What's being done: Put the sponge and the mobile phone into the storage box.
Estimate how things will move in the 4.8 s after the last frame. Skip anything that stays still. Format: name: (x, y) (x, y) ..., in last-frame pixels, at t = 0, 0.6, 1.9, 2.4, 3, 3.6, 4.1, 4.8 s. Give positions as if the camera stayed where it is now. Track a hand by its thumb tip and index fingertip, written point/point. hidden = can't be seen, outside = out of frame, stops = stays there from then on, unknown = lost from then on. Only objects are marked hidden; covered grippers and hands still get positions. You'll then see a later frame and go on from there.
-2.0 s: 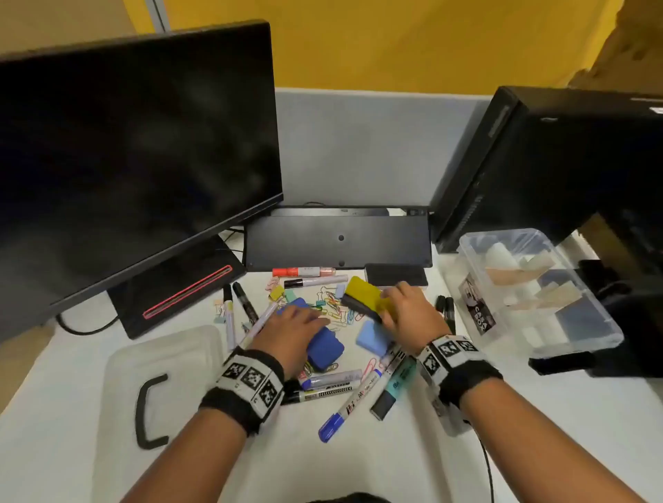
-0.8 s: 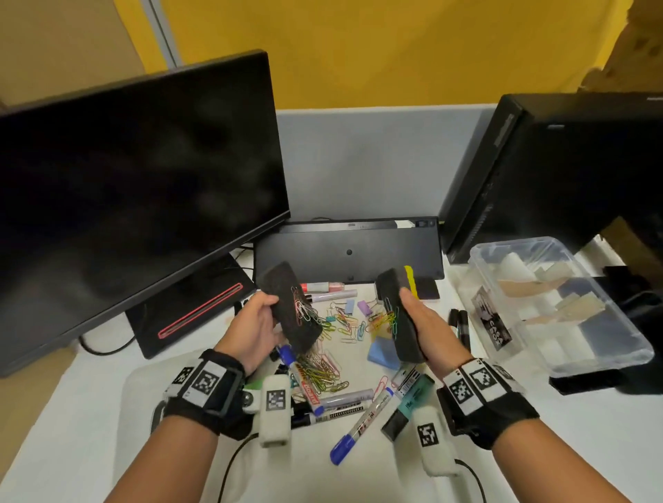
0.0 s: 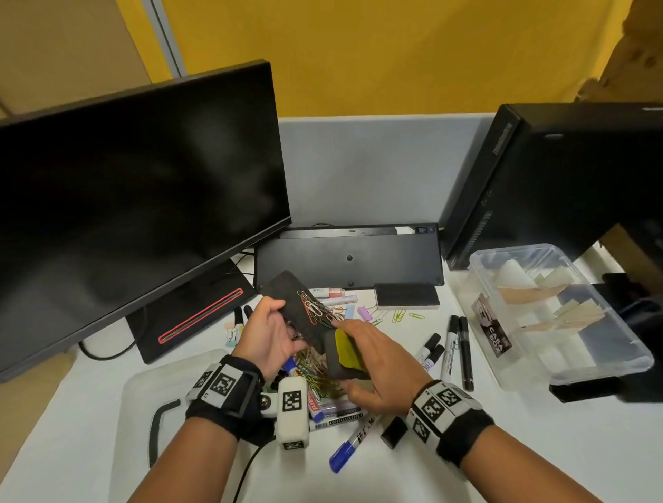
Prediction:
blue sponge eraser with black felt: (300, 309) (293, 316) (287, 315) (292, 324) (284, 320) (290, 309) (273, 329) (313, 350)
yellow sponge eraser with black felt: (346, 354) (347, 349) (326, 356) (344, 352) (367, 336) (353, 361) (374, 360) (345, 332)
left hand: (284, 300)/(309, 292) (280, 308)/(304, 300) (282, 311)/(306, 303) (279, 314)/(303, 307) (263, 306)/(291, 299) (266, 301)/(292, 293) (257, 318)/(274, 305) (313, 339)/(329, 328)
right hand: (338, 380)/(332, 321) (338, 370)/(335, 322) (322, 380)/(311, 317) (336, 377)/(328, 317) (357, 354)/(355, 323) (340, 356)/(337, 345) (361, 347)/(354, 335) (355, 297)/(335, 301)

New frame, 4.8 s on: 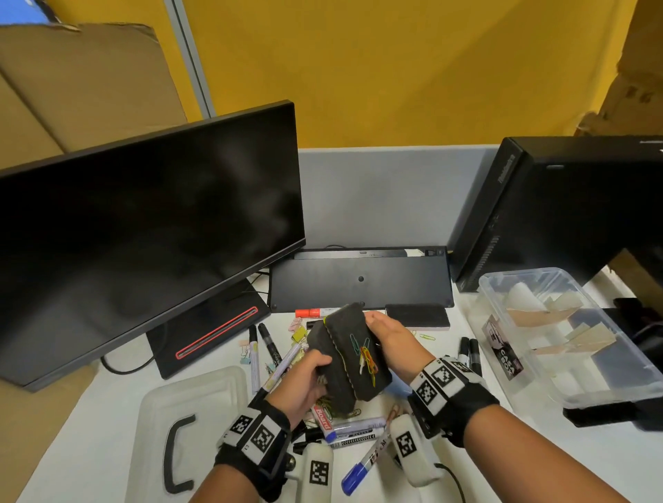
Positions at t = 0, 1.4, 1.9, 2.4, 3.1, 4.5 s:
blue sponge eraser with black felt: (327, 368) (301, 367) (301, 362) (310, 367) (312, 371) (280, 357)
yellow sponge eraser with black felt: (358, 351) (321, 355) (323, 351) (329, 355) (330, 359) (297, 350)
left hand: (327, 356)/(343, 346) (312, 345)/(321, 336) (310, 341)/(321, 331) (320, 343)/(331, 339) (321, 346)/(333, 343) (307, 341)/(304, 339)
right hand: (368, 317)/(348, 320) (373, 359)/(363, 343) (371, 368)/(359, 353) (342, 353)/(340, 348) (343, 355)/(329, 337) (434, 329)/(427, 303)

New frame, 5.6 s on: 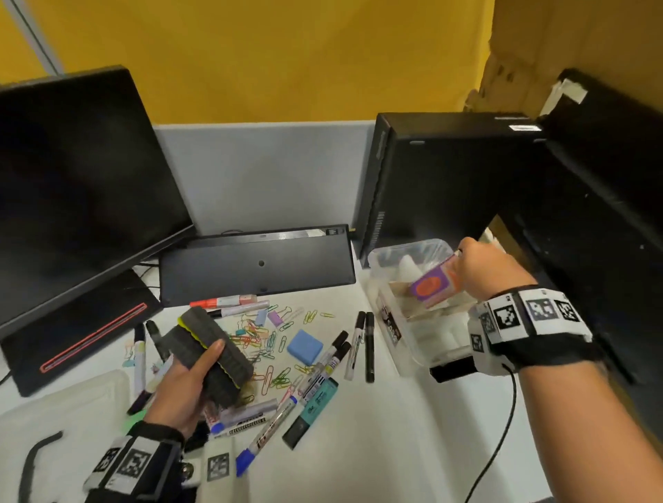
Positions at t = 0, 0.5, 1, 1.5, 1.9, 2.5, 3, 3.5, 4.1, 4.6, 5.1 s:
blue sponge eraser with black felt: (197, 363) (230, 359) (262, 354) (302, 322) (248, 342) (246, 345) (248, 347) (376, 318) (435, 294) (424, 301) (413, 306)
yellow sponge eraser with black felt: (218, 347) (252, 341) (287, 342) (347, 326) (436, 282) (421, 301) (419, 307) (448, 299) hidden hidden hidden
flat black eraser with purple and orange back: (436, 282) (418, 306) (417, 310) (417, 310) (417, 310) hidden hidden hidden hidden hidden hidden
left hand: (220, 342)/(222, 329) (253, 338)/(255, 333) (298, 343)/(284, 332) (336, 346)/(314, 305) (288, 351)/(256, 325) (280, 359)/(254, 330) (282, 362)/(258, 331) (398, 333)/(376, 295) (428, 329)/(406, 297) (423, 329)/(405, 292) (363, 327)/(365, 296)
right hand: (463, 259)/(463, 256) (432, 301)/(440, 291) (419, 276)/(414, 285) (352, 304)/(342, 291) (444, 265)/(442, 258) (430, 294)/(442, 287) (432, 295)/(438, 286) (382, 312)/(371, 304) (452, 282)/(454, 274) (450, 291)/(449, 284) (439, 295)/(437, 289)

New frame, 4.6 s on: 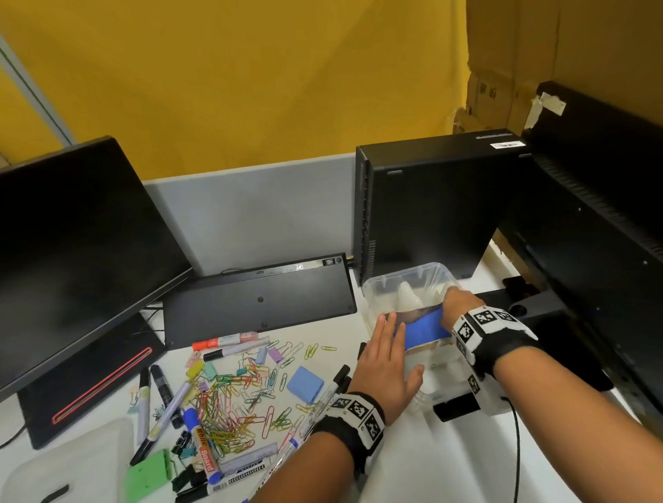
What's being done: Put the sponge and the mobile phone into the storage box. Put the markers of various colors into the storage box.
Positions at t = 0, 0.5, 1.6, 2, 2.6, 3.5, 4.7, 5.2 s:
small light blue block: (305, 385) (305, 385) (131, 401) (67, 479) (88, 460) (231, 412) (261, 382) (435, 317)
small green block: (148, 476) (148, 476) (148, 476) (136, 483) (179, 426) (410, 330) (409, 336) (409, 336)
left hand: (421, 362)/(401, 322) (358, 363)/(358, 329) (160, 407)/(144, 386) (97, 480)/(82, 449) (116, 460)/(107, 435) (243, 433)/(235, 399) (273, 395)/(265, 358) (415, 348)/(395, 304)
right hand: (450, 317)/(450, 309) (440, 323)/(439, 315) (316, 353)/(313, 353) (164, 488)/(146, 465) (176, 434)/(164, 410) (413, 328)/(426, 319) (413, 306)/(408, 305) (445, 313)/(444, 305)

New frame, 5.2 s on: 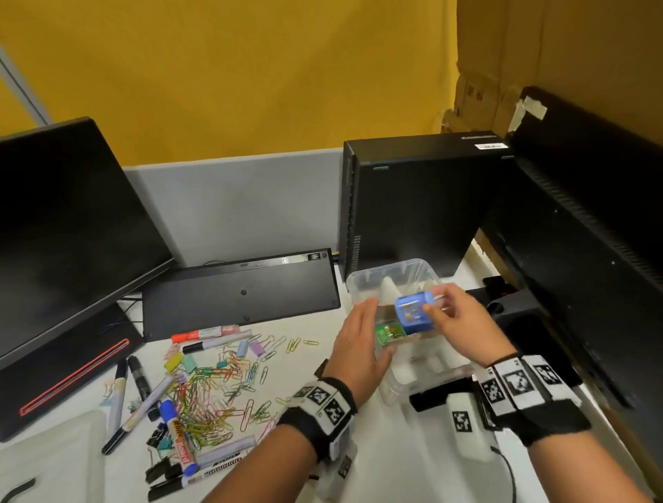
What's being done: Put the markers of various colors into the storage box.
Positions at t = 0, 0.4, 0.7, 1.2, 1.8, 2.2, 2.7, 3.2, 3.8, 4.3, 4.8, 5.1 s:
small light blue block: (415, 311) (413, 320) (410, 325) (417, 324) stops
white marker with black cap: (339, 370) (339, 370) (339, 370) (339, 370) (339, 370) (343, 357) hidden hidden hidden hidden hidden hidden
pair of white markers with black caps: (310, 392) (310, 392) (310, 392) (317, 384) (306, 376) (306, 392) (305, 386) (282, 383) (326, 370) (431, 356) (419, 366) (419, 366)
left hand: (395, 342)/(377, 298) (395, 348)/(381, 314) (395, 351)/(380, 316) (306, 376)/(306, 364) (293, 378)/(286, 376) (296, 410)/(286, 411) (296, 407)/(285, 412) (277, 402)/(270, 411) (310, 391)/(310, 399) (410, 356)/(408, 340) (415, 342)/(426, 333) (305, 373)/(311, 368)
right hand: (425, 308)/(425, 300) (424, 320)/(428, 313) (422, 327)/(427, 321) (422, 317)/(425, 314) (355, 424)/(339, 407) (352, 438)/(333, 417) (354, 347)/(345, 323) (406, 370)/(391, 353) (463, 343)/(478, 321) (470, 350)/(479, 324) stops

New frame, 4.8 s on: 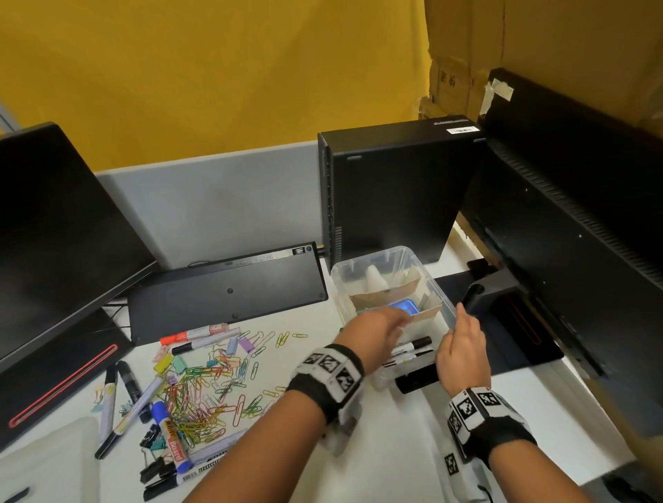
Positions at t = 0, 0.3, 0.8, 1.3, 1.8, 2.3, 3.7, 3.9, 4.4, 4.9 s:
black marker: (329, 361) (329, 361) (333, 355) (315, 375) (374, 331) (403, 356) hidden hidden hidden hidden
teal highlighter with black cap: (283, 432) (283, 432) (289, 426) (250, 387) (232, 394) (251, 386) (405, 352) stops
white marker with blue cap: (234, 457) (234, 457) (234, 457) (234, 457) (234, 457) (234, 457) (234, 457) (234, 457) (154, 455) (71, 446)
left hand: (397, 327)/(408, 317) (292, 365)/(297, 360) (295, 439)/(285, 415) (267, 391)/(258, 357) (241, 397)/(233, 381) (241, 396)/(247, 376) (282, 397)/(275, 400) (269, 436)/(257, 423) (170, 412)/(166, 411) (74, 429)/(82, 427)
right hand: (452, 334)/(459, 305) (451, 333)/(461, 306) (349, 392)/(329, 370) (335, 414)/(316, 392) (398, 369)/(371, 329) (423, 329)/(406, 324) (450, 333)/(461, 309) (451, 334)/(462, 312) (289, 408)/(279, 388) (234, 436)/(233, 431)

